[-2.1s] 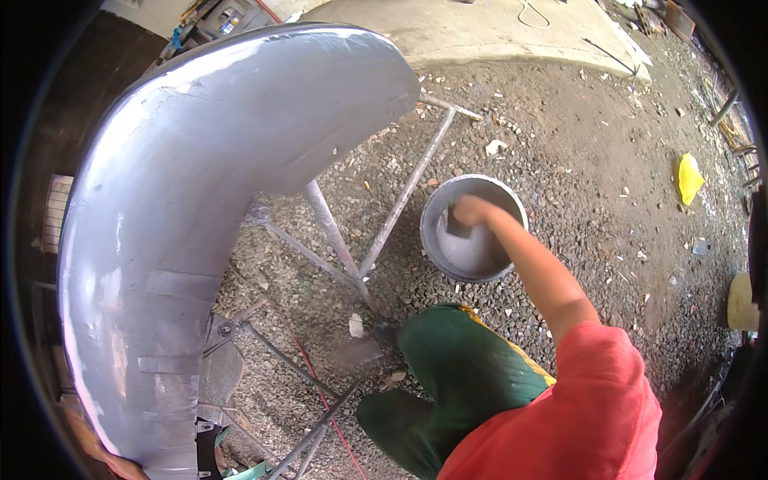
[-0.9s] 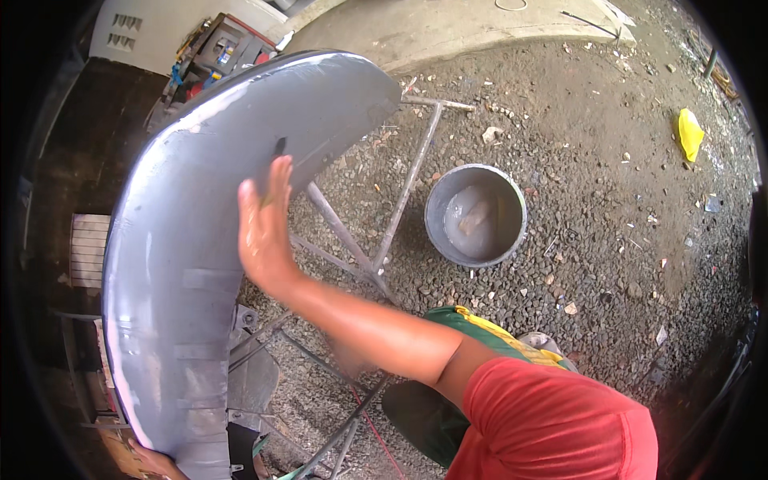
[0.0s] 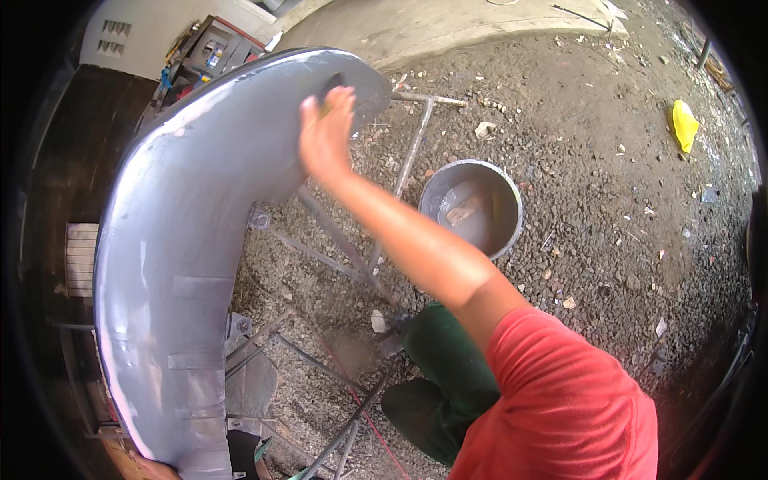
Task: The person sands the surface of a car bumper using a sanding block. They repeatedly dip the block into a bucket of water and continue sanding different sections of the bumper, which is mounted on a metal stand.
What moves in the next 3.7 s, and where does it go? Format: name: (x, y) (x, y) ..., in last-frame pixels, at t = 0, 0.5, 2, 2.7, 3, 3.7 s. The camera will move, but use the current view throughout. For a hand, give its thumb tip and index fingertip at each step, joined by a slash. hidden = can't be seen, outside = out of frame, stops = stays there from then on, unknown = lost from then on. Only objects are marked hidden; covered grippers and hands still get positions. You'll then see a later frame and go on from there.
dark sandpaper sanding block with yellow backing: (330, 91) (362, 72) (328, 68) (335, 105) (247, 201) (288, 214)
right hand: (310, 98)/(343, 88) (347, 82)/(369, 70) (298, 69)/(336, 51) (311, 117)/(342, 76) (251, 227)/(243, 162) (284, 226)/(294, 173)

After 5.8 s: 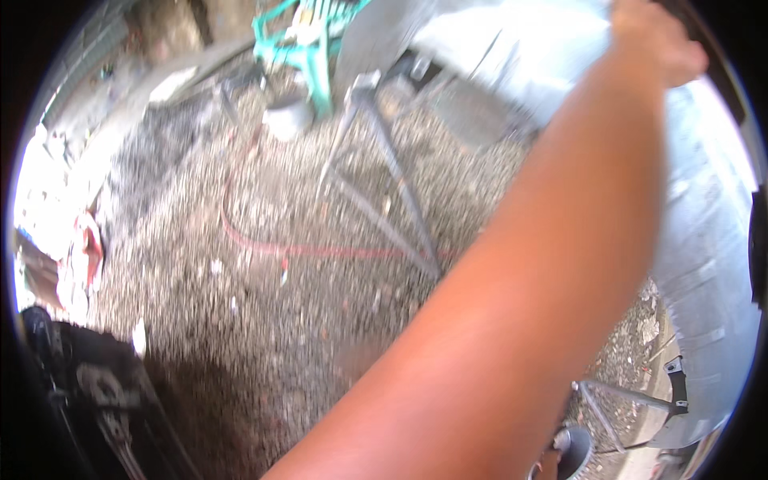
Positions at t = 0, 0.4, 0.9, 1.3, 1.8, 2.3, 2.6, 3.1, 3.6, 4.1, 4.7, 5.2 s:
dark sandpaper sanding block with yellow backing: hidden hidden (656, 449) (698, 297) (683, 353) (724, 343) (735, 317) (682, 306) (699, 263) (668, 295) (717, 251) (722, 255)
right hand: (546, 427)/(546, 425) (533, 436)/(532, 434) (649, 446)/(662, 450) (696, 290)/(730, 287) (662, 340)/(698, 329) (683, 344)/(719, 330) (698, 323)/(735, 306) (660, 311)/(697, 280) (659, 294)/(700, 252) (641, 308)/(676, 267) (686, 251)/(730, 224) (687, 248)/(733, 234)

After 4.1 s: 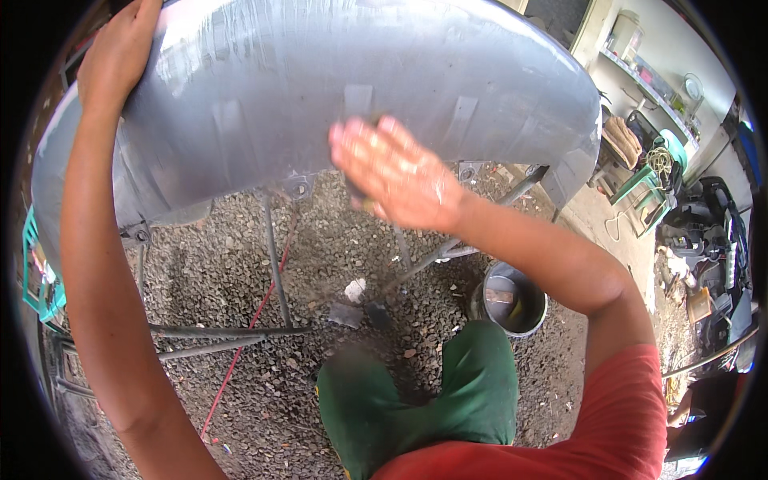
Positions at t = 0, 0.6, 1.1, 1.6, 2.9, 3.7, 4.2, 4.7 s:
dark sandpaper sanding block with yellow backing: (365, 158) (354, 74) (367, 68) (499, 289) (350, 268) (428, 179) (438, 143) (434, 107)
left hand: outside outside/(146, 13) outside unknown
right hand: (358, 196)/(339, 137) (326, 119)/(338, 41) (327, 115)/(354, 40) (504, 290)/(504, 283) (400, 289)/(401, 285) (384, 298)/(384, 296) stops

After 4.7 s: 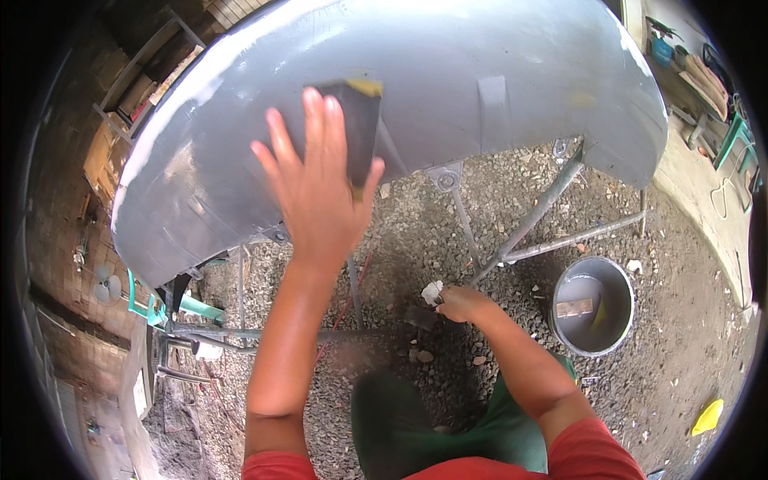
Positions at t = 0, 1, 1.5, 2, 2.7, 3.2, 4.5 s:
dark sandpaper sanding block with yellow backing: (354, 126) (315, 94) (319, 87) (324, 80) (344, 206) (344, 158) (265, 200)
left hand: (378, 157)/(332, 99) (353, 127)/(286, 69) unknown

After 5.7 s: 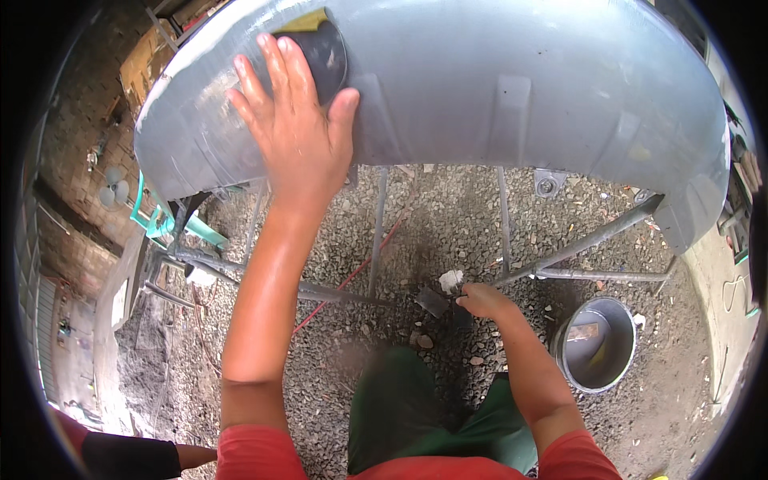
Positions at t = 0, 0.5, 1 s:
dark sandpaper sanding block with yellow backing: (317, 55) (377, 135) (419, 233)
left hand: (364, 109)/(298, 56) (402, 165)/(350, 106) (444, 272)/(431, 228)
right hand: (459, 301)/(466, 295) (454, 302)/(462, 298) (460, 262)/(442, 249)

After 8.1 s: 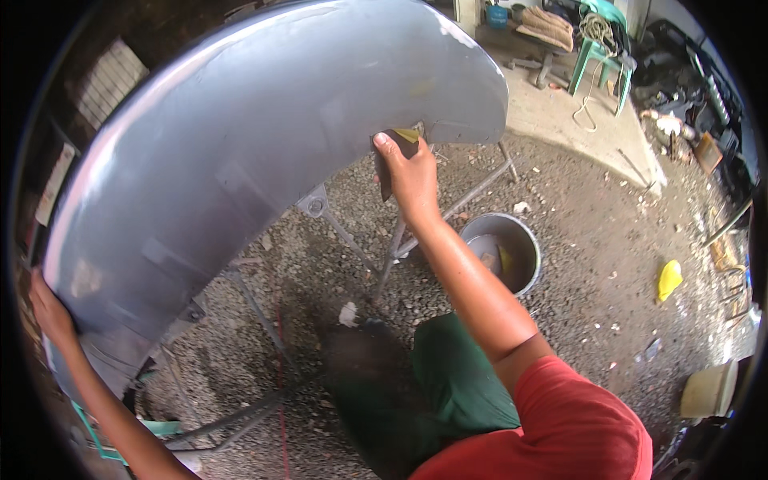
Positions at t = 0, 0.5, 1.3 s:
dark sandpaper sanding block with yellow backing: (394, 156) (380, 160) (377, 125)
right hand: (368, 138)/(376, 140) (367, 137)/(363, 143) (365, 113)/(373, 121)

